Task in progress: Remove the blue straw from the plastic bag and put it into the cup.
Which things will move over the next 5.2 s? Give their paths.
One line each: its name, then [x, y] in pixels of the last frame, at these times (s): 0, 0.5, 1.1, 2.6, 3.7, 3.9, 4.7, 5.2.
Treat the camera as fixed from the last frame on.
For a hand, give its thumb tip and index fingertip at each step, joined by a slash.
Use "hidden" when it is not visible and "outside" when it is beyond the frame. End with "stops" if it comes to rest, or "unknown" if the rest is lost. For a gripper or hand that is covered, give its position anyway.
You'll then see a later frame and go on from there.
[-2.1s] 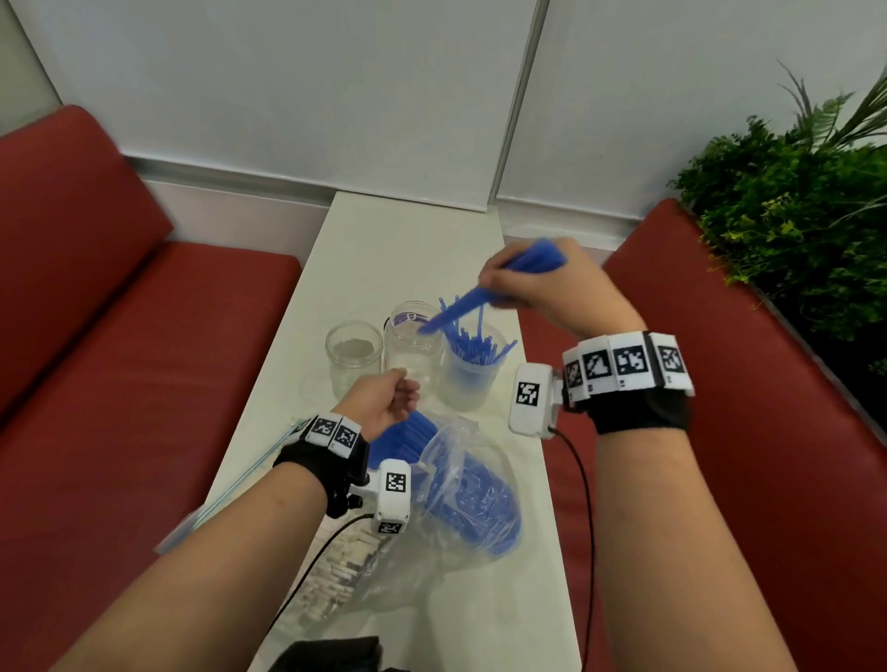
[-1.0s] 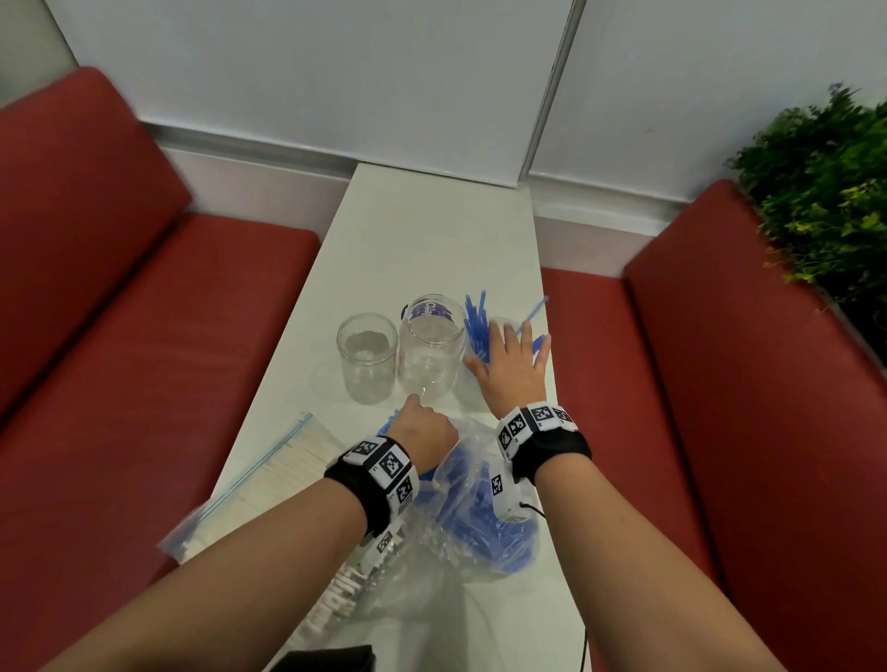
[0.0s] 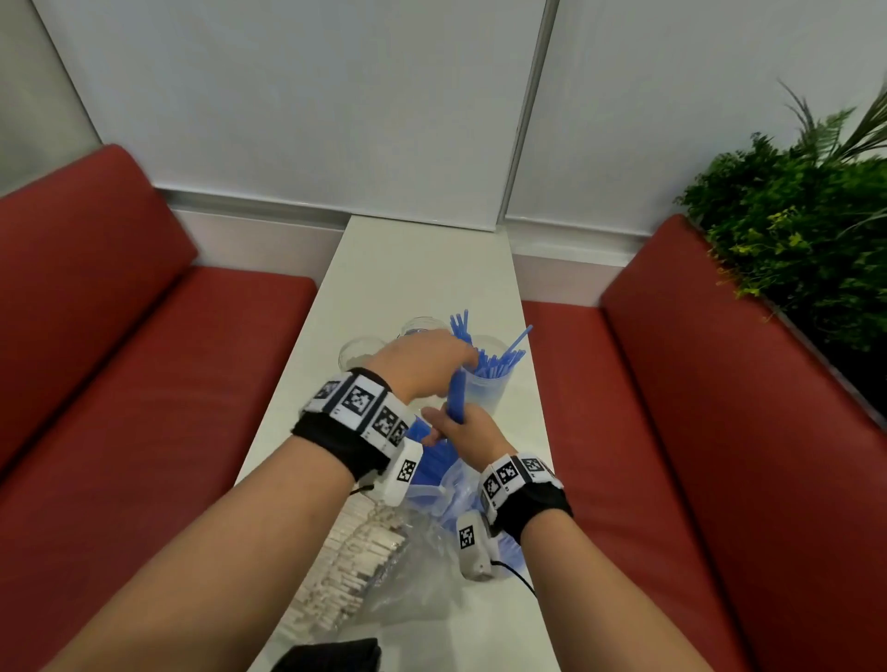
bunch of blue straws: [456, 400] [518, 295] [486, 323] hidden hidden hidden hidden hidden
bunch of blue straws: hidden hidden hidden hidden [435, 449] [445, 435] [475, 327] [475, 349]
left hand: [440, 375]/[465, 369] [450, 356]/[481, 385] [467, 389]/[458, 402] [431, 458]/[437, 452] [414, 439]/[410, 438] [431, 424]/[440, 420] [445, 386]/[463, 397] [466, 413]/[482, 432]
right hand: [425, 409]/[433, 438] [484, 256]/[504, 293] [449, 284]/[474, 315] [464, 347]/[475, 325] [426, 466]/[422, 455] [428, 448]/[428, 449] [447, 291]/[457, 294] [473, 270]/[476, 284]

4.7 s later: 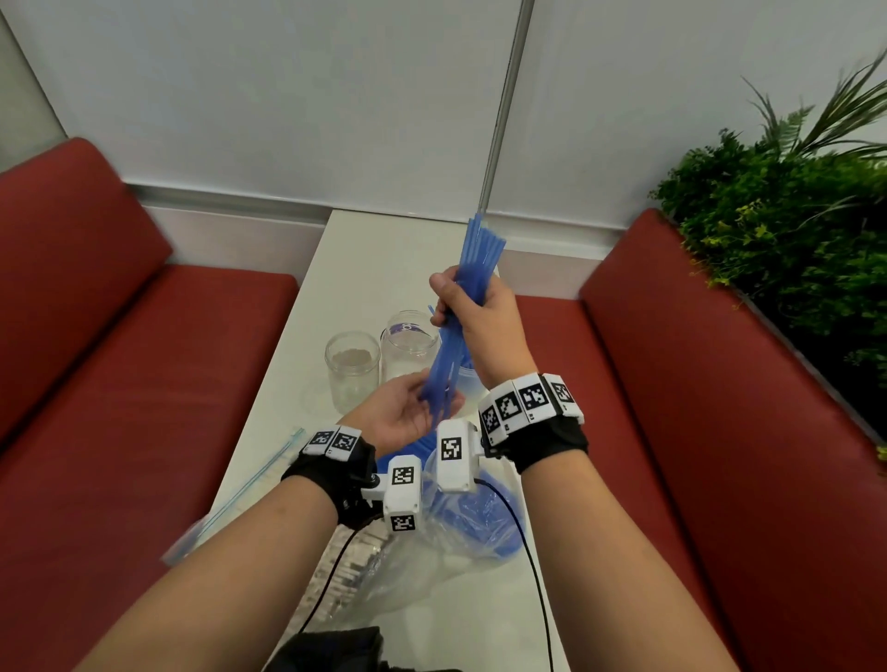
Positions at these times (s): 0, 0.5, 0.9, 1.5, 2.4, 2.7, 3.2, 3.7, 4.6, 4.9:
bunch of blue straws: [463, 316] [463, 337] [465, 307] [454, 320] [486, 312] [474, 330] hidden hidden hidden hidden
bunch of blue straws: hidden hidden hidden hidden hidden hidden hidden [421, 436] [476, 309] [478, 309]
left hand: [434, 375]/[452, 385] [455, 401]/[471, 419] [420, 384]/[447, 396] [435, 382]/[443, 389] [429, 427]/[433, 433] [429, 461]/[425, 454] [427, 440]/[421, 443] [408, 426]/[405, 419] [458, 377]/[478, 390] [454, 373]/[454, 385]
right hand: [436, 280]/[445, 283] [460, 260]/[463, 273] [460, 242]/[465, 258] [424, 302]/[431, 324] [482, 302]/[482, 306] [463, 332]/[468, 333] [444, 334]/[456, 303] [429, 438]/[408, 414] [437, 285]/[458, 314] [438, 291]/[463, 322]

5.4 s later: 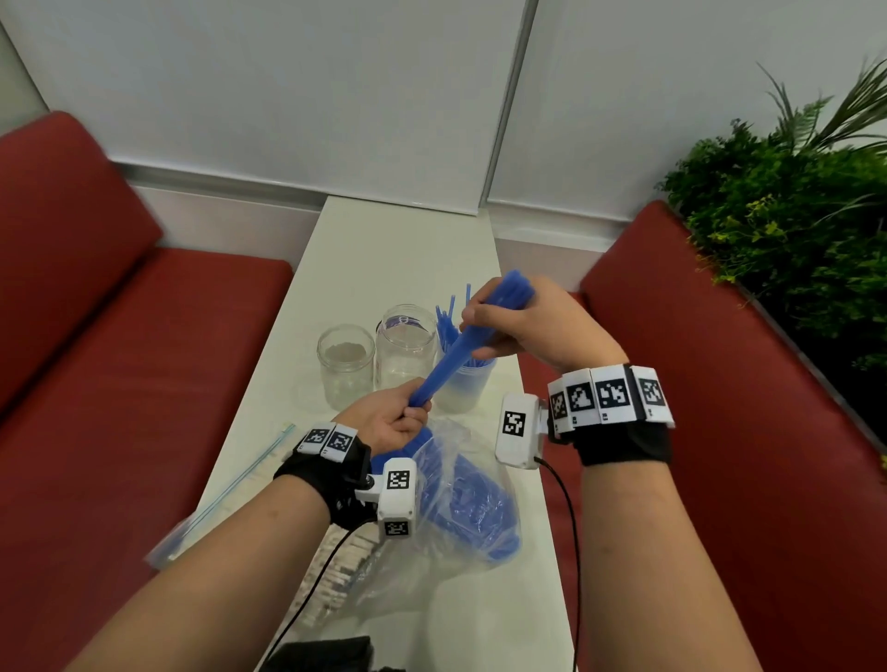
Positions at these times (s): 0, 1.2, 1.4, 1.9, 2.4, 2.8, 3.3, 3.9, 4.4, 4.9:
bunch of blue straws: hidden hidden hidden [407, 420] [425, 398] [445, 373] [479, 315] [468, 303] [464, 339] [483, 313]
left hand: [426, 385]/[431, 395] [424, 446]/[418, 449] [418, 447]/[412, 451] [406, 449]/[409, 446] [422, 379]/[417, 369] [514, 244]/[480, 267] [428, 272]/[450, 312] [449, 365]/[449, 382] [416, 392]/[419, 404] [424, 451]/[422, 457]
right hand: [466, 314]/[467, 319] [458, 307]/[464, 292] [446, 336]/[474, 303] [458, 316]/[475, 280] [411, 431]/[421, 423] [408, 369]/[429, 403] [441, 284]/[458, 325] [429, 268]/[458, 303] [465, 318]/[464, 321] [482, 296]/[486, 309]

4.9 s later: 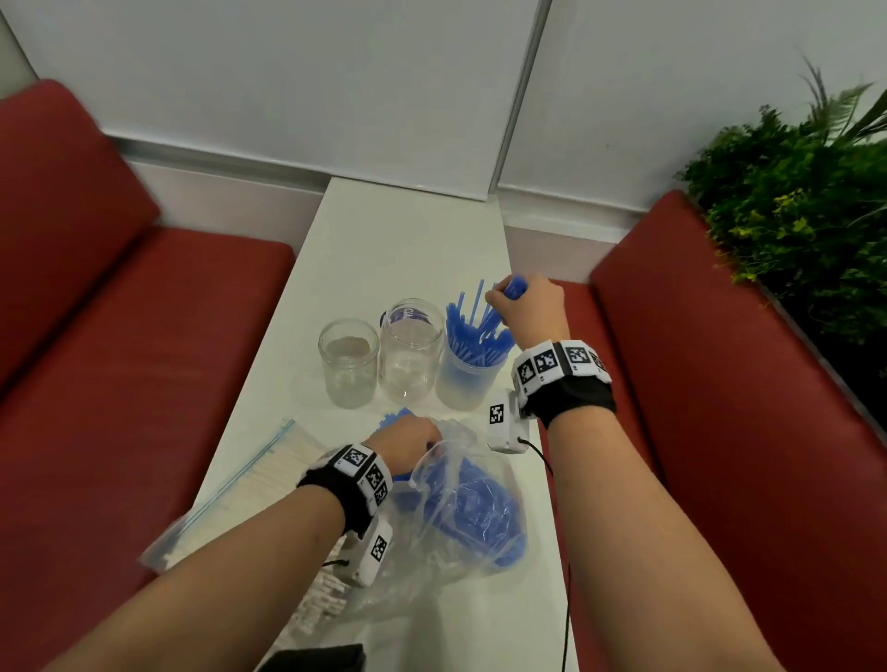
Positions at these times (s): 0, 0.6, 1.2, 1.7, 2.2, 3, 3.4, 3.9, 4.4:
bunch of blue straws: [496, 314] [481, 326] hidden hidden hidden hidden hidden hidden hidden
bunch of blue straws: hidden hidden hidden hidden [495, 337] [502, 310] [479, 332] [501, 307] hidden
left hand: [429, 456]/[427, 461] [429, 458]/[427, 449] [419, 452]/[414, 452] [410, 412]/[403, 407] [420, 289]/[441, 274] [463, 372]/[463, 394] [429, 374]/[428, 382] [422, 404]/[423, 408] [431, 474]/[435, 444]
right hand: [496, 296]/[500, 310] [470, 318]/[476, 323] [455, 332]/[486, 295] [397, 437]/[415, 381] [459, 317]/[465, 349] [454, 287]/[491, 337] [467, 317]/[473, 327] [491, 286]/[499, 302] [459, 308]/[469, 289]

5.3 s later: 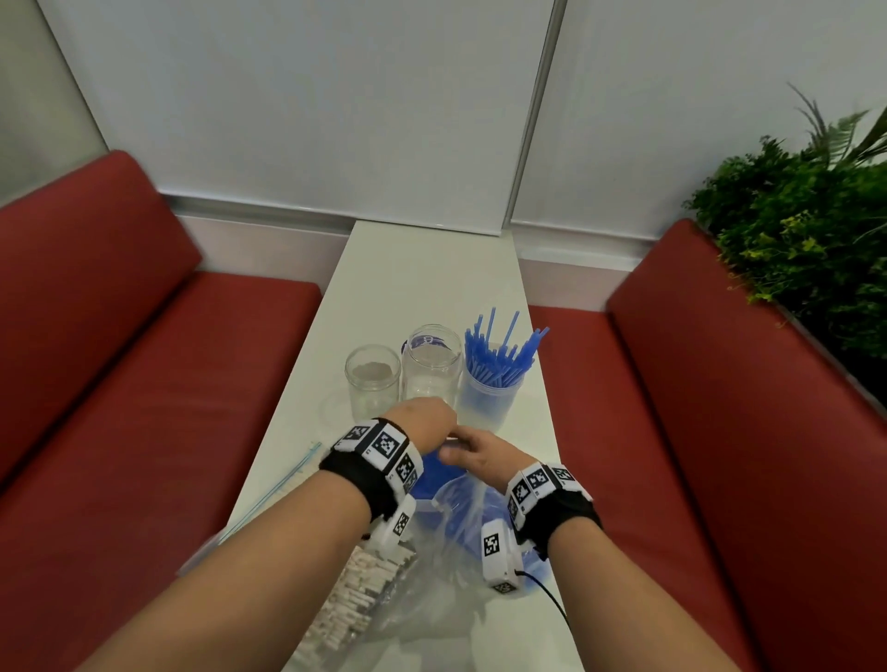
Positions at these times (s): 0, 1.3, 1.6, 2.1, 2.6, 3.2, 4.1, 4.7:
bunch of blue straws: hidden [505, 322] [489, 359] [532, 290] [497, 352] hidden hidden hidden
left hand: [432, 432]/[427, 436] [474, 378]/[473, 396] [449, 401]/[443, 408] [451, 432]/[452, 439] [459, 487]/[463, 461] [448, 464]/[449, 457] [439, 416]/[432, 413] [462, 357]/[467, 386]
right hand: [435, 454]/[430, 441] [466, 296]/[493, 329] [474, 354]/[476, 355] [519, 282]/[520, 286] [476, 349]/[486, 349] [463, 357]/[495, 322] [443, 461]/[427, 443] [479, 301]/[509, 340]

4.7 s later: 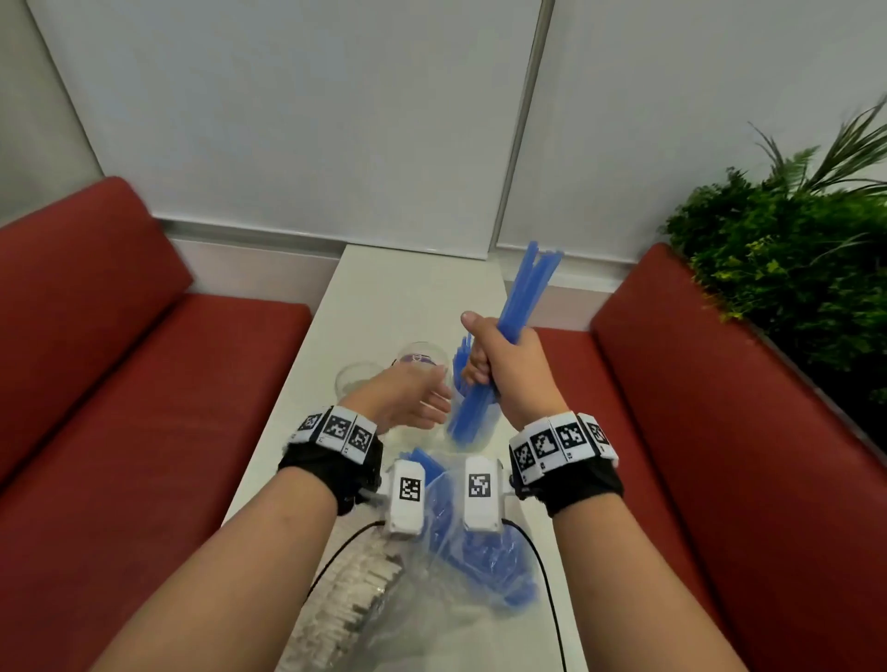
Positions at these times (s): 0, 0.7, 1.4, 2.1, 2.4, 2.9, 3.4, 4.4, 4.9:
bunch of blue straws: [502, 345] [484, 355] [503, 333] hidden hidden hidden hidden hidden hidden
bunch of blue straws: hidden hidden hidden hidden hidden [431, 460] [465, 427] [484, 336] [468, 351]
left hand: [448, 370]/[453, 399] [459, 413]/[469, 420] [440, 462]/[448, 467] [437, 479]/[433, 477] [432, 466]/[431, 464] [413, 441]/[412, 443] [432, 405]/[449, 360] [456, 389]/[458, 403] [448, 406]/[453, 412]
right hand: [463, 316]/[491, 352] [446, 344]/[463, 365] [500, 325]/[500, 334] [460, 374]/[477, 338] [457, 367]/[447, 359] [412, 473]/[412, 460] [440, 423]/[446, 439] [440, 324]/[466, 351] [453, 302]/[466, 321]

